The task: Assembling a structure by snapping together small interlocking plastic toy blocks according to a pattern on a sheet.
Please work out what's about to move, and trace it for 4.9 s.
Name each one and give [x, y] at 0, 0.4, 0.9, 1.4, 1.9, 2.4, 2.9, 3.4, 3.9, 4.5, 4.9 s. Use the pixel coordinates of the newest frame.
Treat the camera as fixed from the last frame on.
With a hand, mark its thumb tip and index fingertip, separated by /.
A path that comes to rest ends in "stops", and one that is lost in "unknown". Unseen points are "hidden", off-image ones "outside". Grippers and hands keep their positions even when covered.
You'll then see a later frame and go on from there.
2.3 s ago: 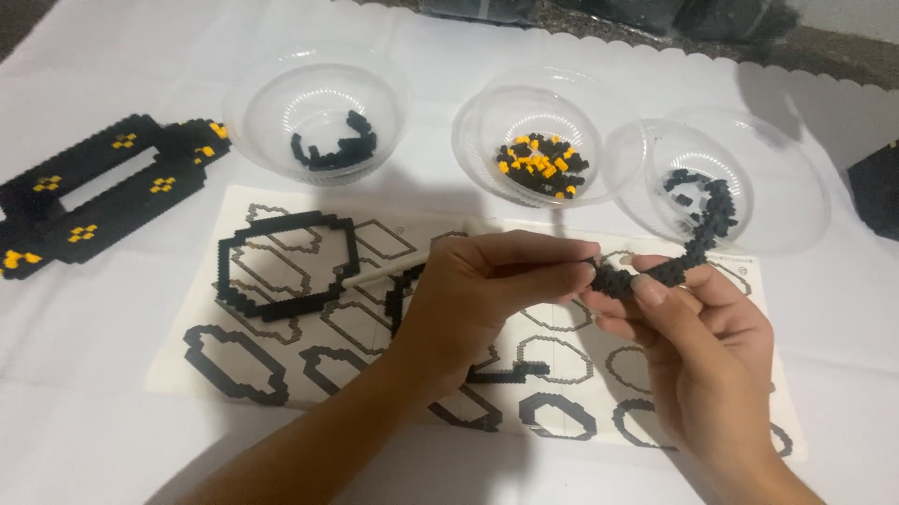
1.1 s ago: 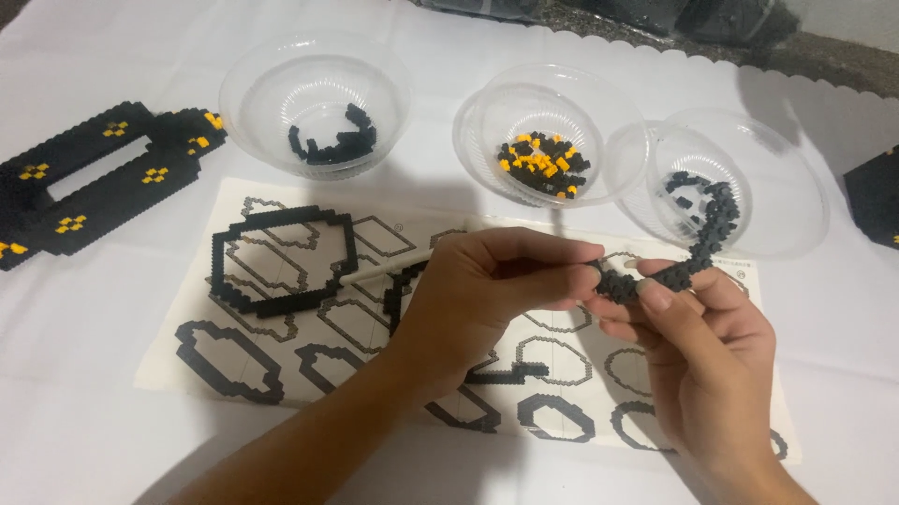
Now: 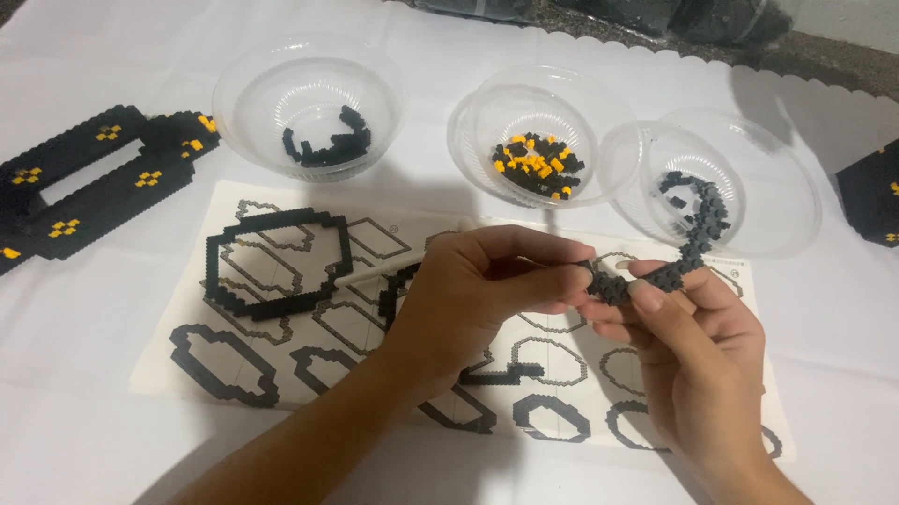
curved black block strip: [688, 261] [690, 260] [689, 261] [681, 261] [589, 291] [582, 307] [575, 309] [582, 304] [576, 310] [565, 280] [570, 310]
small white plastic hammer: [393, 264] [393, 264] [393, 264] [393, 264] [446, 276] [501, 288] [557, 301] [562, 283] [567, 306] [581, 321] [571, 304]
left hand: [581, 278]/[587, 253] [581, 280]/[587, 255] [581, 277]/[586, 252] [580, 275]/[584, 252] [488, 263]/[482, 251] [480, 232]/[502, 214] [542, 302]/[521, 323] [534, 308]/[570, 298] [543, 307]/[562, 303] [557, 315]/[554, 334] [560, 297]/[573, 299]
right hand: [644, 296]/[649, 299] [646, 294]/[652, 305] [643, 297]/[652, 301] [630, 294]/[624, 273] [572, 315]/[583, 301] [568, 325]/[568, 268] [542, 331]/[564, 243] [541, 333]/[565, 235] [570, 338]/[560, 262] stops

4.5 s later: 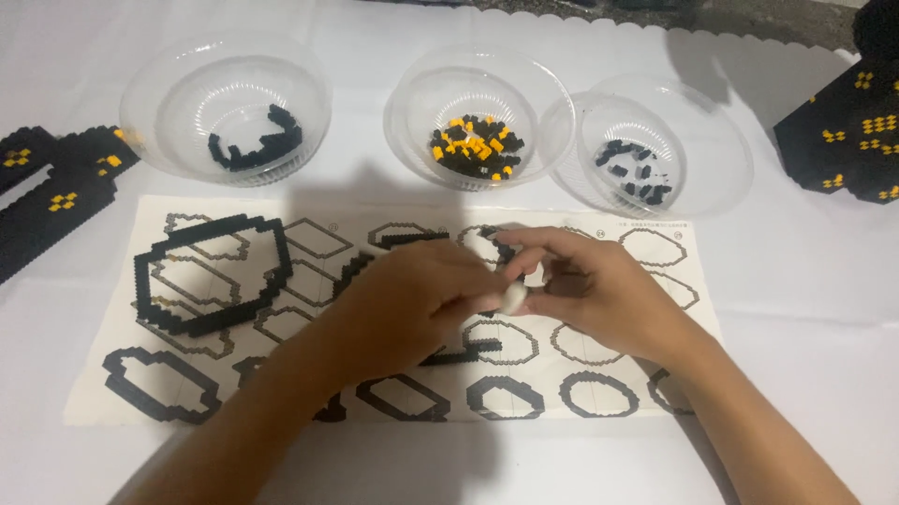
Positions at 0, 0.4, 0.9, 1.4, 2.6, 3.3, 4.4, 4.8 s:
curved black block strip: [504, 258] [512, 288] [507, 280] [504, 288] [494, 270] [499, 281] [501, 278] [499, 310]
small white plastic hammer: [510, 297] [500, 282] [500, 237] [490, 227] [516, 295] [510, 310] [510, 300] [522, 279]
left hand: [491, 294]/[492, 313] [492, 276]/[510, 276] [484, 247]/[483, 250] [489, 236]/[471, 248] [506, 294]/[466, 322] [503, 307]/[491, 337] [491, 300]/[500, 308] [499, 281]/[508, 284]
right hand: [514, 303]/[495, 240] [515, 309]/[498, 237] [501, 321]/[512, 205] [502, 332]/[494, 219] [500, 332]/[493, 224] stops

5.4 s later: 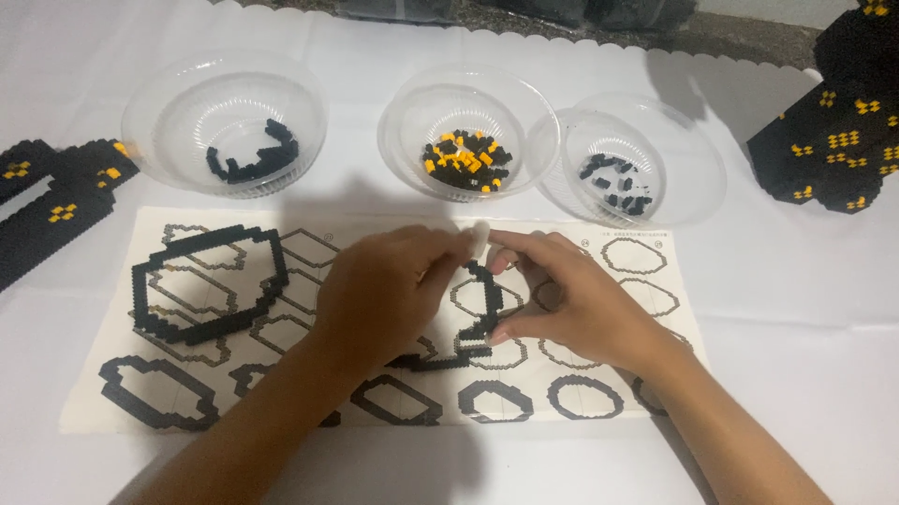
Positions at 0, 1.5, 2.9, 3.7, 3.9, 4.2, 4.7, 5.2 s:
curved black block strip: [493, 297] [492, 311] [522, 234] [533, 223] stops
small white plastic hammer: [478, 241] [487, 291] [319, 253] stops
left hand: [473, 249]/[475, 243] [483, 290]/[475, 306] [472, 285]/[483, 277] [480, 277]/[497, 260] [480, 276]/[495, 259] [481, 278]/[496, 259] [474, 268]/[489, 251] [475, 274]/[482, 268]
right hand: [492, 340]/[477, 243] [493, 340]/[476, 234] [510, 287]/[505, 240] [516, 286]/[521, 261] [517, 285]/[521, 257] [522, 285]/[527, 255] [523, 282]/[528, 252] [515, 282]/[514, 247]

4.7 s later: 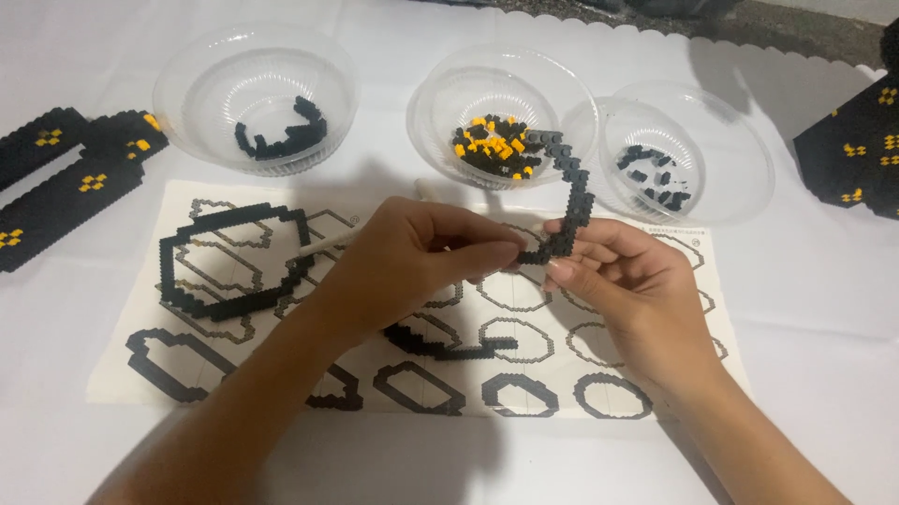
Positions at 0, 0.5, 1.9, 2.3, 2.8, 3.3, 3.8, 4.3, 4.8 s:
curved black block strip: [579, 205] [575, 206] [579, 215] [578, 216] [591, 204] [608, 190] [591, 196] stops
left hand: [510, 256]/[525, 240] [511, 263]/[517, 257] [518, 273]/[525, 274] [519, 272]/[525, 279] [521, 270]/[531, 266] [497, 230]/[510, 247] [242, 95]/[309, 92] [266, 111]/[294, 103] [249, 100]/[292, 103]
right hand: [557, 274]/[565, 243] [549, 274]/[550, 237] [540, 284]/[542, 235] [539, 285]/[540, 233] [554, 265]/[553, 229] [575, 247]/[574, 212] [560, 252]/[561, 231] [557, 255]/[564, 242] [556, 259]/[559, 226]

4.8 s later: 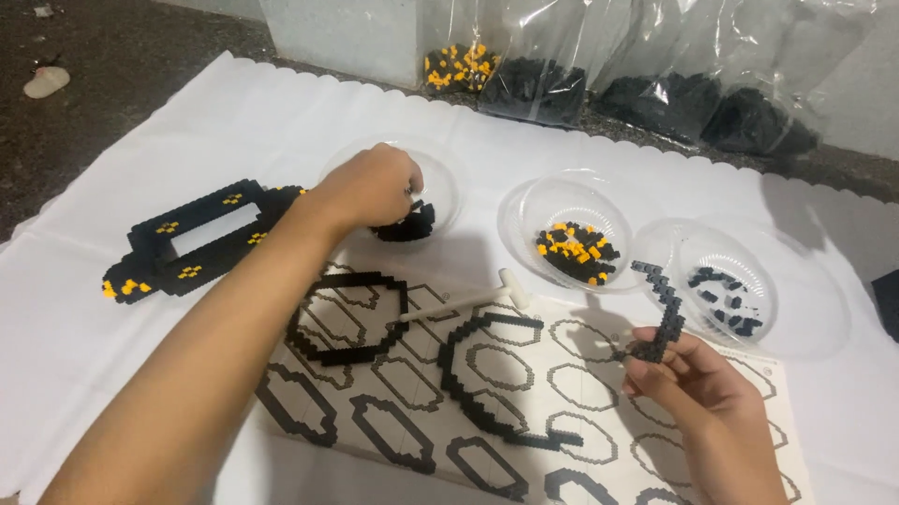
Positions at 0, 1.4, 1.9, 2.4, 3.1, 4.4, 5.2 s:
curved black block strip: [670, 324] [691, 327] [692, 327] [703, 324] [689, 329] [688, 329] [675, 332]
left hand: [385, 195]/[413, 198] [572, 312]/[586, 296] [564, 305]/[574, 273] [565, 306]/[577, 282] [576, 312]/[580, 294] [572, 316]/[581, 294] [560, 301]/[567, 278]
right hand: [631, 370]/[634, 339] [640, 363]/[639, 351] [647, 360]/[637, 339] [665, 356]/[646, 334] [650, 360]/[635, 345] [671, 359]/[640, 339] [671, 361]/[646, 340]

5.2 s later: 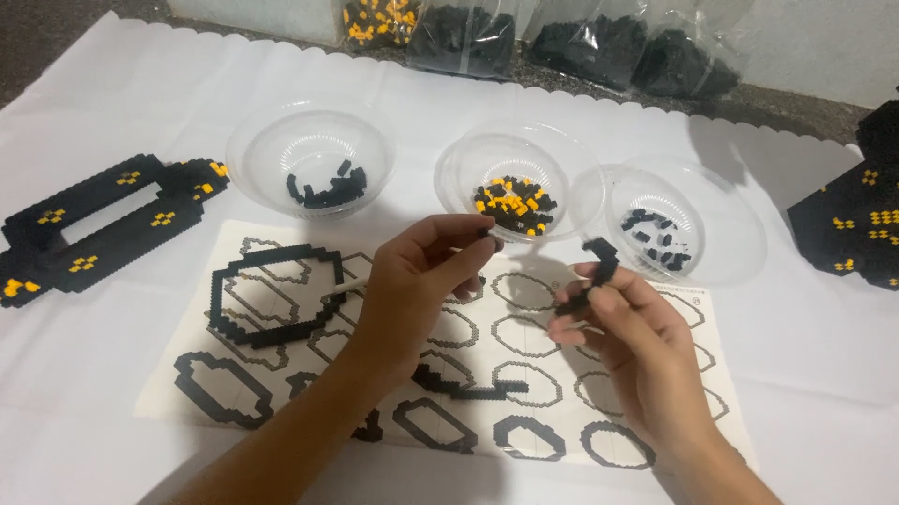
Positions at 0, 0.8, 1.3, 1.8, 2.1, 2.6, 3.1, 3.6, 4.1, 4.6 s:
curved black block strip: [603, 271] [604, 265] [609, 261] [614, 264] [617, 266] [619, 270] [615, 270] [609, 268] [610, 269] [623, 269]
small black block: [493, 234] [490, 234] [496, 240] [491, 238] [491, 240] [493, 240] [493, 244] [496, 246] [536, 286] [546, 297]
left hand: [487, 250]/[494, 227] [489, 251]/[495, 227] [493, 255]/[499, 230] [493, 255]/[499, 233] [493, 255]/[499, 233] [494, 257]/[501, 237] [496, 260]/[502, 238] [497, 261]/[504, 239] [531, 298]/[533, 281] [541, 306]/[541, 286]
right hand: [599, 299]/[578, 282] [575, 312]/[571, 260] [581, 311]/[576, 275] [578, 311]/[580, 276] [576, 313]/[581, 280] [575, 317]/[581, 285] [574, 312]/[576, 280] [577, 310]/[572, 277] [571, 315]/[576, 293] [581, 311]/[587, 294]

